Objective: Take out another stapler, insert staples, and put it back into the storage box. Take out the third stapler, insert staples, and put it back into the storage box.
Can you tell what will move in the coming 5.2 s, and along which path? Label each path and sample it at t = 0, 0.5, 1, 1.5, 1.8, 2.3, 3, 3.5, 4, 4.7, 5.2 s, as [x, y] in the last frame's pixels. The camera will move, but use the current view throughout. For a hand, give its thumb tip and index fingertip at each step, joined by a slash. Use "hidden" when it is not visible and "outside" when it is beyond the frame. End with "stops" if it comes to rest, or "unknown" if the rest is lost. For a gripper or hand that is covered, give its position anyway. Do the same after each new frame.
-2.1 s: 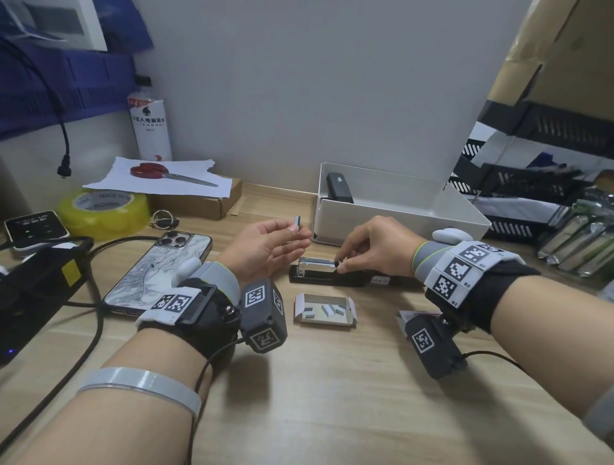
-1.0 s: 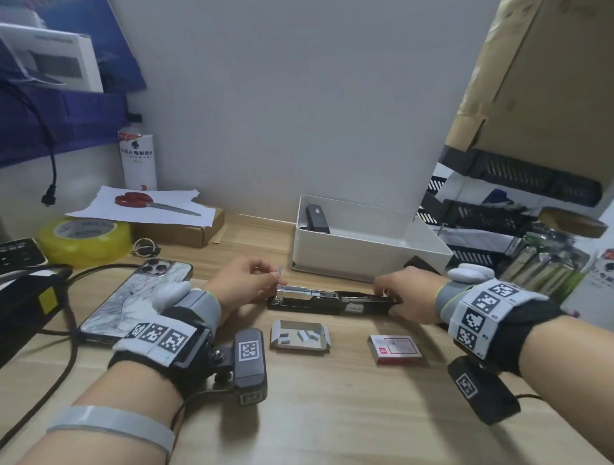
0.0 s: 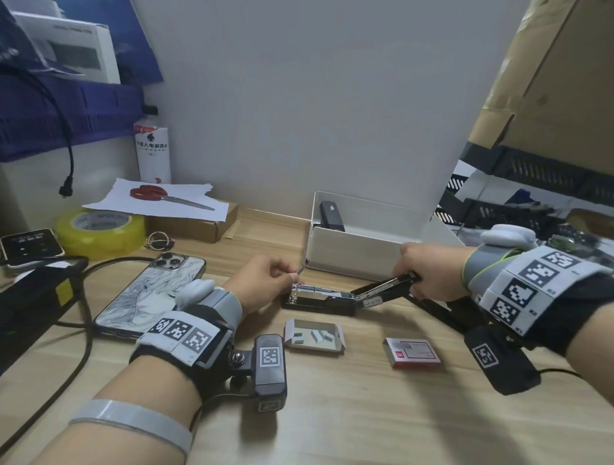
small black stapler: [347, 298] [324, 300] [314, 295] [368, 187] [362, 223] [358, 227] stops
large black stapler: [447, 313] [447, 313] [447, 313] [447, 313] [447, 313] [447, 313] [393, 291] [366, 289] [366, 289] [365, 287] [380, 289]
strip of staples: [299, 270] [283, 254] [275, 245] [263, 233] [263, 231] [280, 236] [301, 259] [307, 267] [311, 276] hidden hidden
left hand: [298, 275]/[298, 276] [280, 261]/[282, 261] [274, 252]/[278, 251] [263, 239]/[266, 240] [264, 238]/[267, 238] [279, 243]/[284, 243] [301, 266]/[309, 263] [313, 275]/[317, 261] [316, 285]/[317, 284] [325, 279]/[325, 280] [308, 270]/[307, 270]
right hand: [415, 288]/[406, 291] [313, 284]/[307, 266] [325, 312]/[302, 278] [361, 180]/[355, 171] [357, 218]/[358, 216] [371, 222]/[371, 217] [384, 275]/[378, 256] [409, 266]/[410, 279] [418, 278]/[408, 287] [371, 294]/[368, 280] [390, 281]/[389, 261]

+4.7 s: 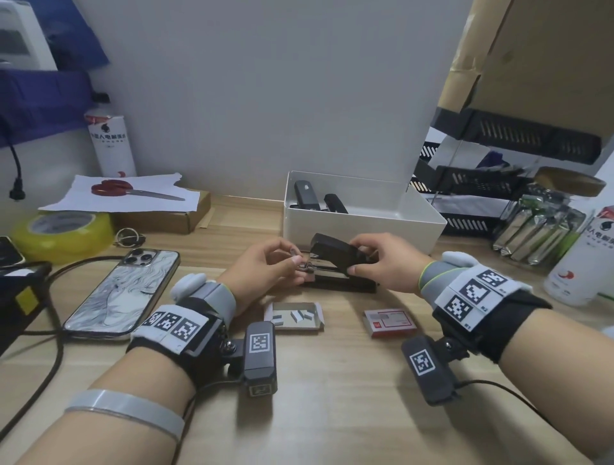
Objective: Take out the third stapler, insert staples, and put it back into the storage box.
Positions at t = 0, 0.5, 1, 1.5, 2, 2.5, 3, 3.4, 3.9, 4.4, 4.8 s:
large black stapler: [340, 264] [353, 264] [320, 278] [320, 278] [320, 278] [322, 277] [316, 282] [341, 251] [340, 253] [341, 253] [340, 259]
left hand: [300, 260]/[301, 260] [283, 252]/[283, 252] [281, 253]/[283, 246] [286, 259]/[286, 248] [273, 261]/[282, 244] [275, 261]/[284, 254] [278, 262]/[287, 255] [289, 270]/[297, 261] [291, 275]/[296, 269] [289, 274]/[284, 263] [290, 276]/[289, 260]
right hand: [347, 269]/[344, 256] [364, 255]/[363, 235] [293, 314]/[294, 302] [289, 254]/[284, 244] [297, 255]/[291, 258] [295, 263]/[288, 266] [290, 265]/[289, 264] [289, 306]/[292, 301] [289, 309]/[302, 306] [279, 322]/[312, 317] [285, 290]/[293, 290]

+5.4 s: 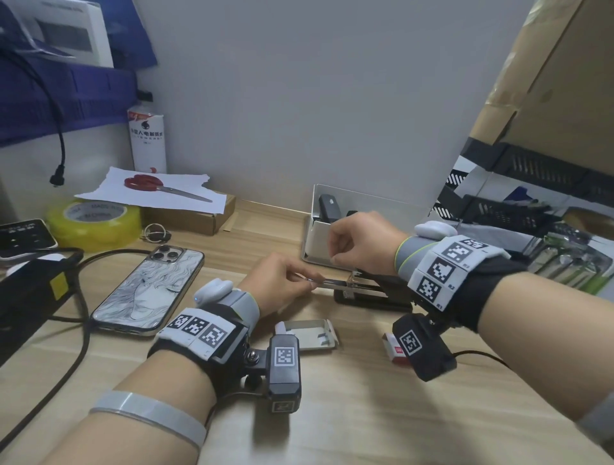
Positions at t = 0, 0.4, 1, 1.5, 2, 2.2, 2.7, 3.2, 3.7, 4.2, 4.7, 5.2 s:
large black stapler: [374, 290] [369, 294] [366, 298] [381, 269] [379, 272] [380, 273] [376, 292] [370, 294] stops
left hand: [319, 282]/[324, 279] [314, 285]/[314, 282] [311, 286]/[313, 283] [313, 288]/[312, 282] [309, 287]/[312, 280] [307, 291]/[313, 281] [312, 288]/[315, 281] [311, 287]/[317, 281] [313, 286]/[318, 281] [316, 264]/[319, 260] [318, 267]/[318, 267] [316, 283]/[318, 274]
right hand: [338, 259]/[335, 258] [338, 274]/[336, 273] [329, 281]/[321, 275] [323, 343]/[318, 333] [295, 339]/[284, 332] [289, 335]/[287, 335] [351, 259]/[338, 262] [343, 274]/[336, 275] [341, 268]/[333, 273] [323, 261]/[318, 261] [326, 270]/[326, 267] [342, 282]/[339, 281]

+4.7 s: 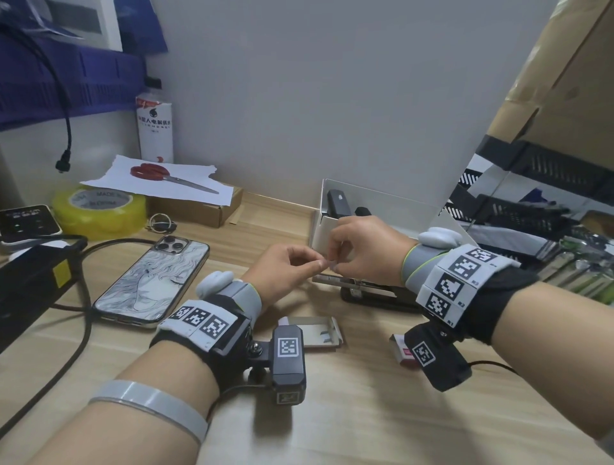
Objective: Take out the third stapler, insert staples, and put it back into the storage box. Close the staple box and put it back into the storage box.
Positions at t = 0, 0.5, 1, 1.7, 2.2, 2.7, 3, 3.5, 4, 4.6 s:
large black stapler: [378, 294] [379, 296] [380, 295] [391, 284] [394, 286] [396, 284] [427, 188] [393, 217] [398, 218] [398, 218]
staple box inner tray: [314, 333] [314, 333] [314, 333] [314, 333] [314, 333] [314, 333] [314, 333] [314, 333] [314, 333] [342, 289]
red and white staple box sleeve: [402, 350] [402, 350] [402, 350] [402, 350] [402, 350] [402, 350] [402, 350] [402, 350] [402, 350] [391, 294]
left hand: [325, 264]/[325, 264] [322, 280]/[325, 271] [323, 279]/[324, 269] [331, 286]/[341, 259] [328, 294]/[342, 264] [319, 259]/[330, 248] [264, 219]/[269, 219] [271, 223]/[274, 225] [345, 283]/[331, 274] [349, 303]/[348, 284]
right hand: [334, 267]/[334, 263] [350, 280]/[347, 279] [350, 284]/[347, 276] [379, 282]/[384, 272] [377, 279]/[384, 276] [392, 284]/[392, 270] [418, 177]/[425, 176] [382, 220]/[398, 218] [400, 281]/[403, 276] [395, 311]/[395, 294]

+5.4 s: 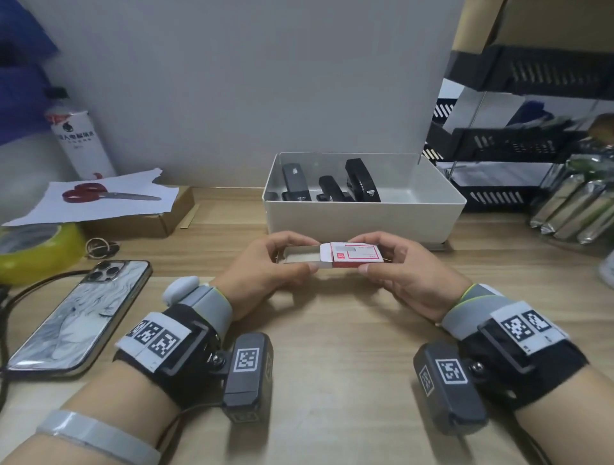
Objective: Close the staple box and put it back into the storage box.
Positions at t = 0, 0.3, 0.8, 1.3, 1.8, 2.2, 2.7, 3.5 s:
staple box inner tray: [303, 255] [307, 257] [305, 255] [312, 254] [322, 252] [326, 257] hidden hidden
red and white staple box sleeve: [356, 254] [358, 257] [358, 257] [354, 257] [362, 253] [355, 257] [345, 258] [394, 179]
left hand: [316, 269]/[319, 247] [319, 271]/[322, 251] [321, 267]/[321, 245] [326, 271]/[327, 233] [304, 247]/[321, 234] [321, 256]/[330, 252] [324, 247]/[328, 245] [304, 243]/[314, 245]
right hand: [361, 272]/[350, 246] [360, 275]/[349, 249] [358, 275]/[351, 249] [353, 275]/[347, 248] [360, 270]/[356, 246] [354, 275]/[348, 247] [346, 273]/[343, 254] [401, 186]/[403, 175]

